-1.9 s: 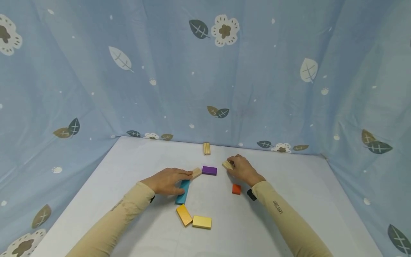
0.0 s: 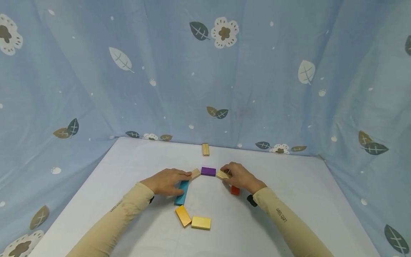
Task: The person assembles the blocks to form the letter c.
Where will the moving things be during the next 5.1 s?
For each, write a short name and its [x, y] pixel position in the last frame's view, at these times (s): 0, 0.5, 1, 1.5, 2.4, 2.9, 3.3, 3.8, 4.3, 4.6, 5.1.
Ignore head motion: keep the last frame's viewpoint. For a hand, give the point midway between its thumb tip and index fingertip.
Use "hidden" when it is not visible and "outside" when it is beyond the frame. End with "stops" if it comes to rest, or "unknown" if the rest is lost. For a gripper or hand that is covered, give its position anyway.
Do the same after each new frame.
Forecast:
right hand: [221, 178] [220, 178] [220, 178] [219, 178] [222, 172] [230, 152] [224, 140] [209, 140] [201, 145] [203, 147] [204, 153]

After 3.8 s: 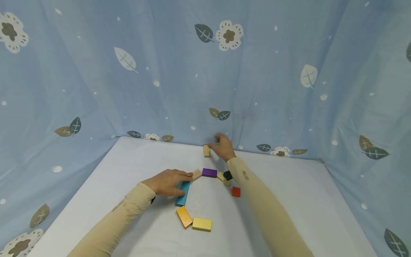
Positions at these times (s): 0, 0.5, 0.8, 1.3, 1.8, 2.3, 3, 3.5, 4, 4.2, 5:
striped wooden block: [207, 151] [207, 151] [206, 149] [206, 151] [209, 154] [210, 157] [213, 153] [220, 160] [226, 167] [231, 167] [233, 184]
right hand: [210, 142] [202, 146] [204, 148] [206, 154] [208, 157] [209, 158] [211, 156] [217, 162] [223, 169] [226, 170] [229, 188]

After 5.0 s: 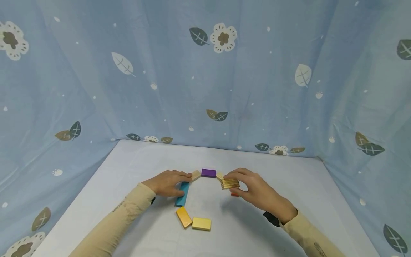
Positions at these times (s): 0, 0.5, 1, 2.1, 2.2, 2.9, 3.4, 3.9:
striped wooden block: [230, 183] [228, 200] [224, 212] [220, 220] stops
right hand: [226, 188] [225, 205] [220, 217] [216, 225] [216, 225] [223, 212] [232, 193] [236, 191]

